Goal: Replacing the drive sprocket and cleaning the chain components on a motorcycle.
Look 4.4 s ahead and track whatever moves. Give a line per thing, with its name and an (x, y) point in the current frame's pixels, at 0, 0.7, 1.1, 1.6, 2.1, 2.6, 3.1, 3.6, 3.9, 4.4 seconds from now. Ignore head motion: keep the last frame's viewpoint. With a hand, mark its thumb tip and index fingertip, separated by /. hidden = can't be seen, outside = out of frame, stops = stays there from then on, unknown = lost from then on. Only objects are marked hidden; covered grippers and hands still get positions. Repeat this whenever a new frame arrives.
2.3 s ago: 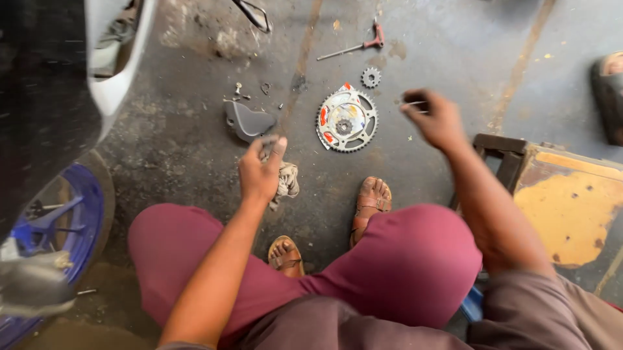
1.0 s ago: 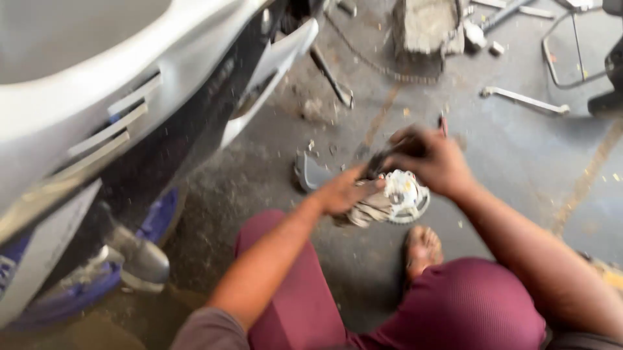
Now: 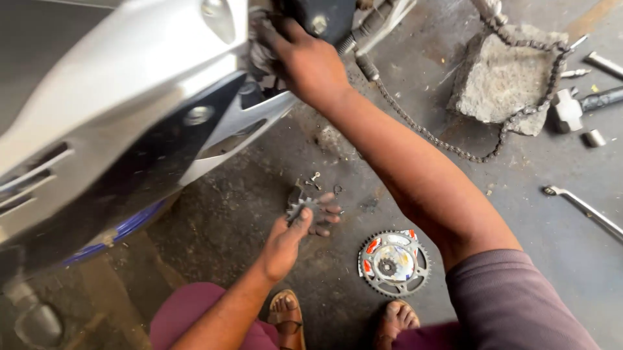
dirty beige rag: (263, 44) (254, 47) (272, 64) (263, 47) (269, 45) (261, 33) (266, 36) (308, 150) (386, 184) (404, 199)
small silver drive sprocket: (302, 211) (294, 169) (285, 179) (279, 183) (272, 165) (267, 166) (268, 180) (296, 175) (311, 173) (335, 179)
left hand: (307, 206)/(330, 195) (284, 177)/(307, 158) (286, 181)/(311, 167) (282, 182)/(311, 168) (275, 173)/(291, 160) (267, 168)/(286, 163) (272, 173)/(276, 167) (300, 180)/(308, 170) (302, 178)/(308, 166) (329, 191)/(328, 172)
right hand: (278, 70)/(261, 27) (273, 61)/(255, 32) (260, 62)/(257, 27) (252, 56)/(242, 25) (278, 68)/(262, 27) (263, 42)/(249, 2) (274, 59)/(262, 31) (326, 161)/(324, 138) (360, 169)/(371, 162) (355, 182)/(344, 163)

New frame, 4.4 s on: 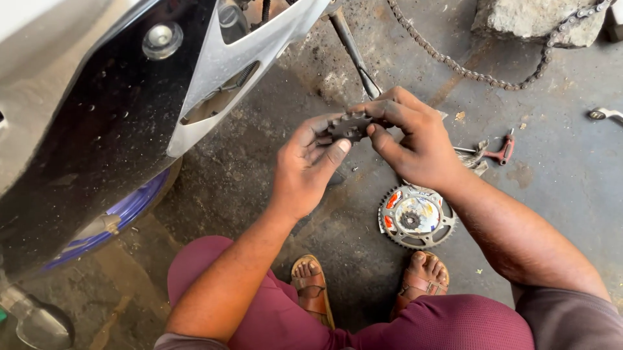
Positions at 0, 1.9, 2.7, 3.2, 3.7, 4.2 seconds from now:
small silver drive sprocket: (350, 125) (403, 92) hidden hidden hidden hidden
motorcycle drive chain: (496, 83) (496, 83) (481, 67) (567, 46) (606, 17) outside
right hand: (373, 130)/(358, 108) (408, 80)/(397, 78) (524, 38)/(519, 51) outside unknown

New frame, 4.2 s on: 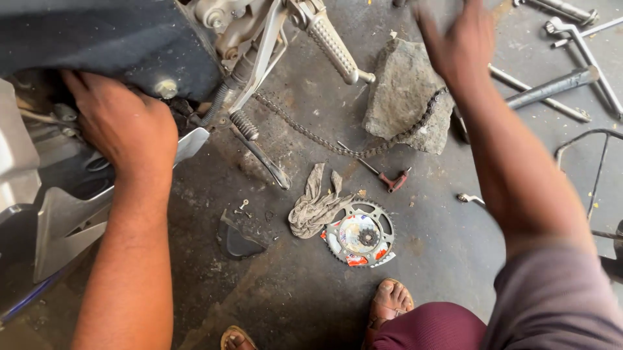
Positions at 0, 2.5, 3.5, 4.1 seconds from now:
small silver drive sprocket: hidden hidden (175, 83) (144, 80)
motorcycle drive chain: (360, 154) hidden (290, 70) (271, 73)
left hand: (127, 96)/(83, 59) (160, 97)/(98, 66) (134, 92)/(126, 83) (138, 91)/(105, 65)

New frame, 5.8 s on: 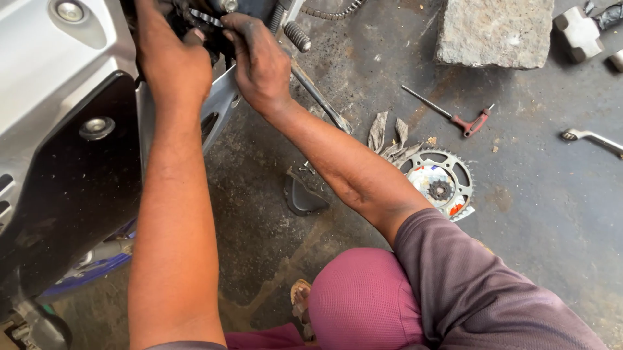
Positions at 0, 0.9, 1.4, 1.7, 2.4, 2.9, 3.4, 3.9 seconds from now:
small silver drive sprocket: (205, 18) (210, 15) (224, 29) (226, 23) (214, 23) (213, 32) (205, 28) (198, 26)
motorcycle drive chain: (333, 15) (331, 16) (335, 13) (338, 10) (185, 17) (193, 12) (181, 15) (179, 8)
left hand: (198, 38)/outside (197, 21)/outside (179, 8)/(172, 9) (191, 26)/outside (190, 51)/outside (196, 57)/(169, 1) (194, 43)/(175, 14) (189, 39)/(166, 5)
right hand: (226, 31)/(227, 20) (232, 25)/(236, 11) (235, 35)/(231, 18) (234, 35)/(239, 15) (234, 40)/(231, 22) (234, 41)/(226, 22) (225, 34)/(226, 23) (212, 40)/(221, 24)

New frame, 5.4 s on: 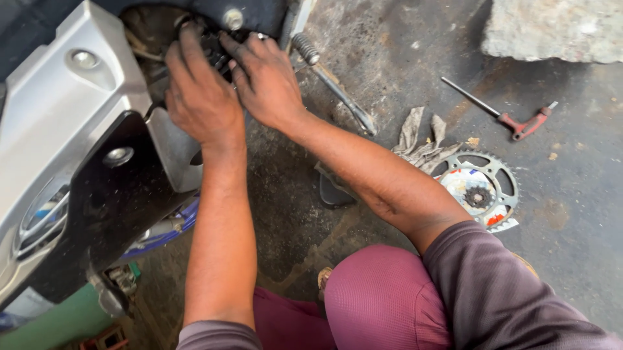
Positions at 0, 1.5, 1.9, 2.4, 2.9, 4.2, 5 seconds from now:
dirty beige rag: (421, 144) (421, 144) (421, 144) (470, 182) (500, 227) (453, 183) (431, 207)
small metal circlip: hidden hidden hidden (376, 175) (389, 171) hidden hidden
left hand: (198, 50)/(183, 29) (210, 62)/(193, 39) (380, 169)/(365, 160) (487, 226)/(499, 202) (396, 166)/(390, 162) (455, 180)/(448, 180) (427, 164)/(430, 175)
right hand: (234, 66)/(226, 32) (251, 89)/(241, 56) (529, 196)/(537, 186) (490, 208)/(497, 188) (560, 230)/(539, 215) (477, 153)/(472, 158) (428, 201)/(438, 184)

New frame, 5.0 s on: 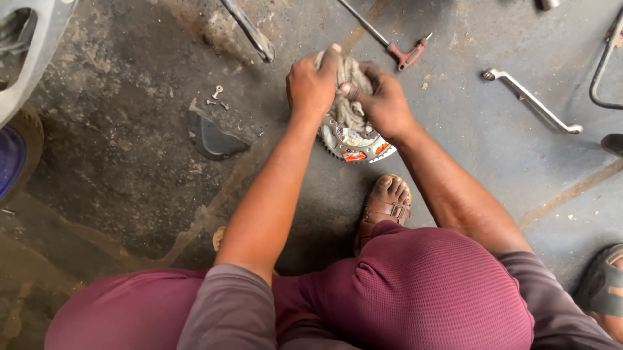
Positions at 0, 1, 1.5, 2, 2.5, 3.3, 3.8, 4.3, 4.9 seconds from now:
dirty beige rag: (348, 92) (339, 89) (347, 93) (341, 100) (337, 95) (351, 66) (349, 88) (313, 109) (315, 174)
small metal circlip: hidden hidden hidden hidden (344, 82) (354, 84) (361, 85) (385, 63) (340, 90)
left hand: (333, 46)/(330, 67) (342, 70)/(340, 62) (332, 65)/(340, 70) (332, 70)/(336, 66) (337, 82)/(326, 71) (329, 70)/(332, 33) (320, 75)/(332, 60) (322, 81)/(325, 89) (334, 84)/(334, 65)
right hand: (345, 86)/(347, 70) (353, 45)/(360, 57) (370, 54)/(367, 53) (355, 87)/(363, 73) (352, 90)/(350, 64) (345, 109)/(342, 103) (369, 88)/(374, 77) (385, 69)/(389, 58) (370, 73)/(368, 54)

